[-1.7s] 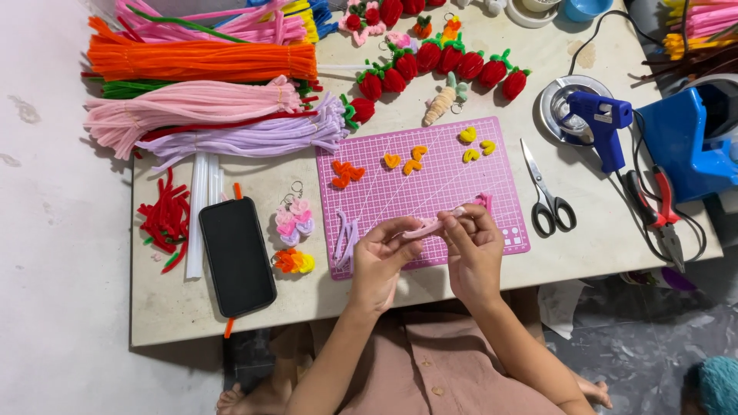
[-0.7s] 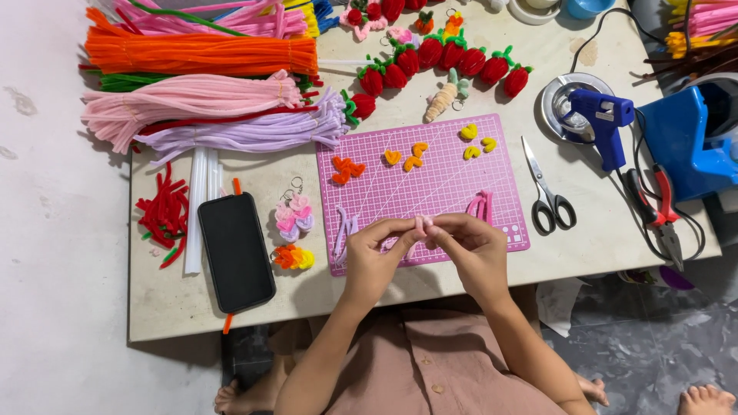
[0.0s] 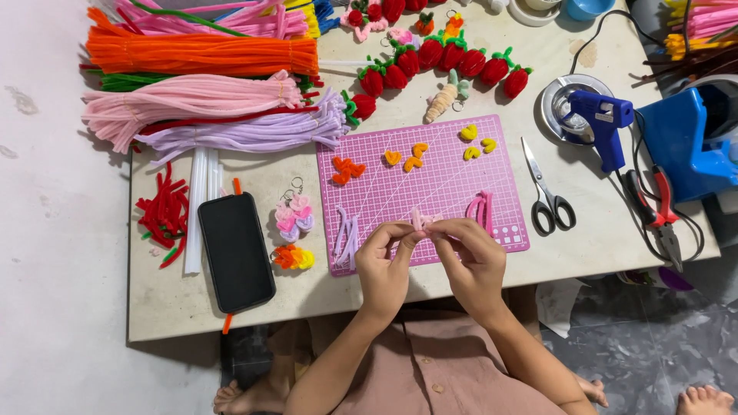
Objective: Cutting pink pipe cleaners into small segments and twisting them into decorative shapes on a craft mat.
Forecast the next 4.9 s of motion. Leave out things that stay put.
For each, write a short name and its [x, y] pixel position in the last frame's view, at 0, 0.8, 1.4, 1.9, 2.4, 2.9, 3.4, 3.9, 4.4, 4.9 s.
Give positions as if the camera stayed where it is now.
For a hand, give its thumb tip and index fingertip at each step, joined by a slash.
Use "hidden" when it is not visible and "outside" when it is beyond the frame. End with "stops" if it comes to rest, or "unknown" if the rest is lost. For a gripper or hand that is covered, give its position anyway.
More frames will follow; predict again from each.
light pink pipe cleaner segment: [419, 221] [415, 220] [426, 229] [420, 226] [414, 225] [419, 226] [425, 221] [428, 225] [430, 209] [428, 208]
left hand: [421, 229]/[419, 235] [422, 230]/[419, 238] [431, 240]/[427, 228] [430, 232]/[428, 232] [418, 228]/[417, 230] [421, 238]/[422, 237] [413, 233]/[410, 211] [427, 238]/[432, 232] [398, 244]/[396, 244] [411, 236]/[409, 229]
right hand: [435, 232]/[429, 226] [431, 231]/[427, 222] [448, 225]/[444, 224] [435, 228]/[443, 222] [431, 230]/[422, 226] [429, 233]/[434, 222] [442, 218]/[458, 206] [434, 230]/[450, 212] [445, 210]/[442, 197] [428, 220]/[425, 203]

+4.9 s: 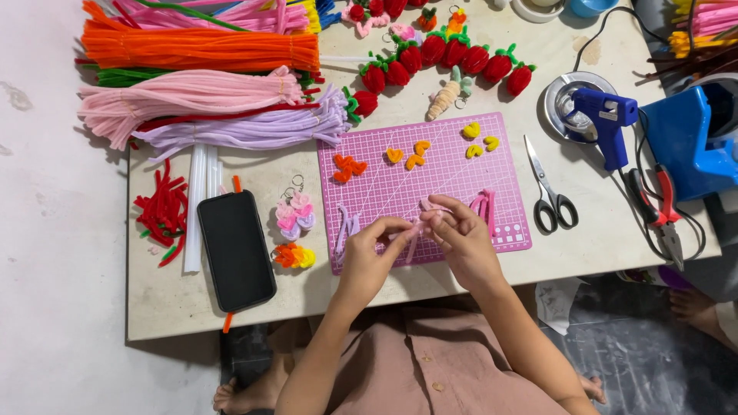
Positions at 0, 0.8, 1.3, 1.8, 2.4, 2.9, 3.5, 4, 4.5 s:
light pink pipe cleaner segment: [416, 225] [414, 227] [425, 225] [425, 223] [419, 222] [424, 222] [433, 221] [430, 221] [426, 228]
left hand: [415, 234]/[413, 228] [411, 231]/[418, 229] [430, 238]/[423, 224] [418, 232]/[417, 229] [413, 229]/[416, 230] [424, 233]/[423, 236] [426, 236]/[415, 214] [428, 228]/[430, 231] [426, 232]/[424, 237]
right hand: [431, 218]/[428, 201] [411, 232]/[418, 222] [438, 215]/[437, 211] [429, 232]/[426, 227] [416, 237]/[418, 226] [431, 228]/[423, 233] [443, 214]/[456, 211] [442, 226]/[447, 219] [436, 238]/[432, 230]

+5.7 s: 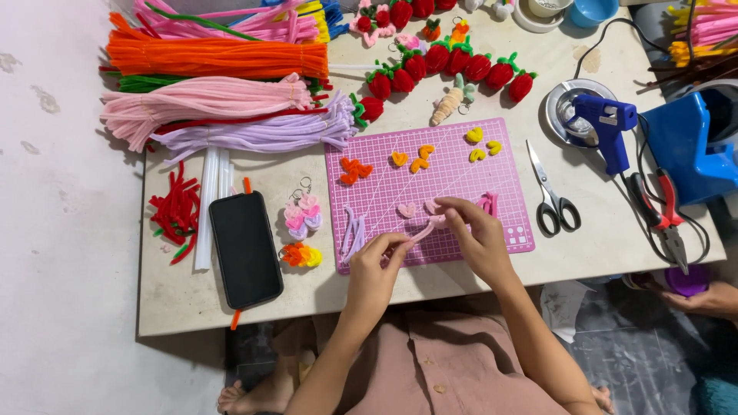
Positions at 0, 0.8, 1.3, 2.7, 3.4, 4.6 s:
left hand: [413, 245]/[412, 242] [430, 240]/[426, 239] [435, 235]/[431, 229] [427, 229]/[427, 227] [422, 226]/[425, 222] [423, 233]/[420, 233]
right hand: [443, 212]/[430, 203] [437, 233]/[445, 225] [436, 224]/[445, 215] [429, 228]/[435, 215] [434, 227]/[449, 219] [428, 228]/[448, 218]

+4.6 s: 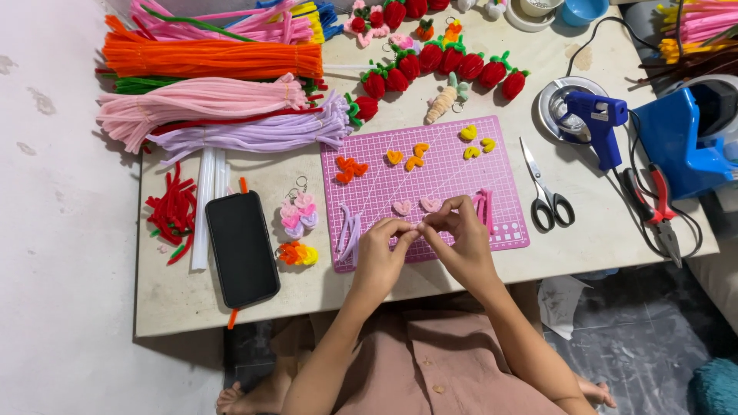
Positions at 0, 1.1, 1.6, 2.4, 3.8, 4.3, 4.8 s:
light pink pipe cleaner segment: [420, 228] [434, 218] stops
lavender pipe cleaner segment: hidden [353, 227] [351, 230] [350, 230] [397, 219] stops
left hand: [418, 231]/[415, 231] [352, 240]/[355, 227] [353, 235]/[342, 224] [353, 231]/[337, 218] [402, 235]/[388, 224] [397, 230]/[370, 244] [396, 230]/[365, 246]
right hand: [422, 225]/[442, 215] [398, 234]/[396, 221] [380, 240]/[378, 220] [365, 225]/[356, 221] [410, 220]/[415, 210] [413, 230]/[404, 226] [407, 227]/[402, 227]

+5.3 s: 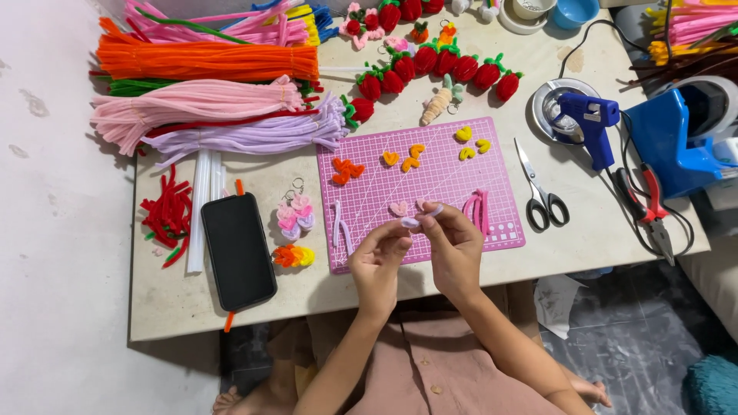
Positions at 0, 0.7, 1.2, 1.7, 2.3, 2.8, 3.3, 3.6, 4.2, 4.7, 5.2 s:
lavender pipe cleaner segment: [415, 219] [397, 221] [402, 230] [385, 239] [369, 228] [369, 228] [369, 228] hidden hidden hidden hidden
lavender pipe cleaner segment: hidden hidden hidden hidden [380, 243] [405, 231] [410, 234] [406, 227] [402, 218] [399, 217] [399, 212]
left hand: [412, 234]/[401, 220] [396, 222]/[398, 223] [403, 231]/[402, 234] [386, 243]/[385, 240] [350, 243]/[348, 239] [403, 252]/[397, 234] [405, 236]/[403, 231] [405, 233]/[402, 229] [406, 230]/[405, 228] [399, 224]/[402, 229] [403, 222]/[404, 227]
right hand: [426, 216]/[426, 202] [410, 226]/[408, 219] [413, 231]/[408, 220] [392, 233]/[395, 220] [386, 244]/[383, 234] [422, 220]/[418, 216] [407, 247]/[410, 248] [410, 235]/[408, 235] [411, 220]/[413, 207] [417, 225]/[412, 220] [408, 232]/[403, 220]

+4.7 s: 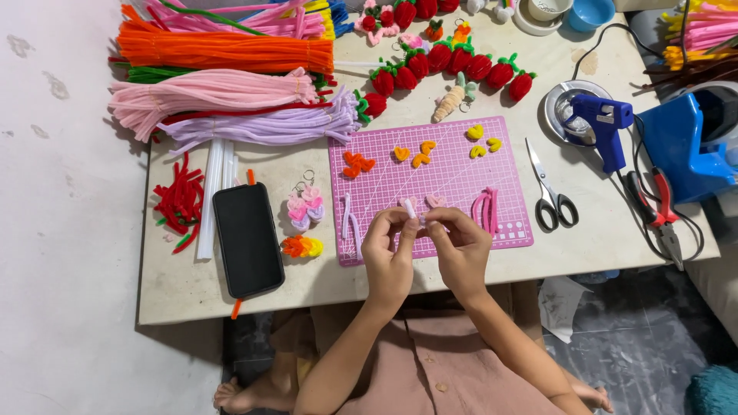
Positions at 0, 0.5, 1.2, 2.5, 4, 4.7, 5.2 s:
lavender pipe cleaner segment: [412, 211] [412, 206] [426, 210] [421, 218] [377, 210] stops
lavender pipe cleaner segment: [356, 232] [356, 232] [356, 232] [356, 232] [399, 230] [427, 225] [433, 214]
left hand: [412, 217]/[415, 222] [415, 215]/[416, 221] [422, 219]/[420, 218] [421, 231]/[420, 230] [403, 242]/[391, 223] [426, 223]/[418, 216] [438, 221]/[432, 217]
right hand: [429, 220]/[424, 215] [420, 226]/[415, 213] [423, 216]/[425, 207] [425, 215]/[426, 203] [407, 219]/[399, 207] [434, 224]/[438, 213] [447, 209]/[452, 200]

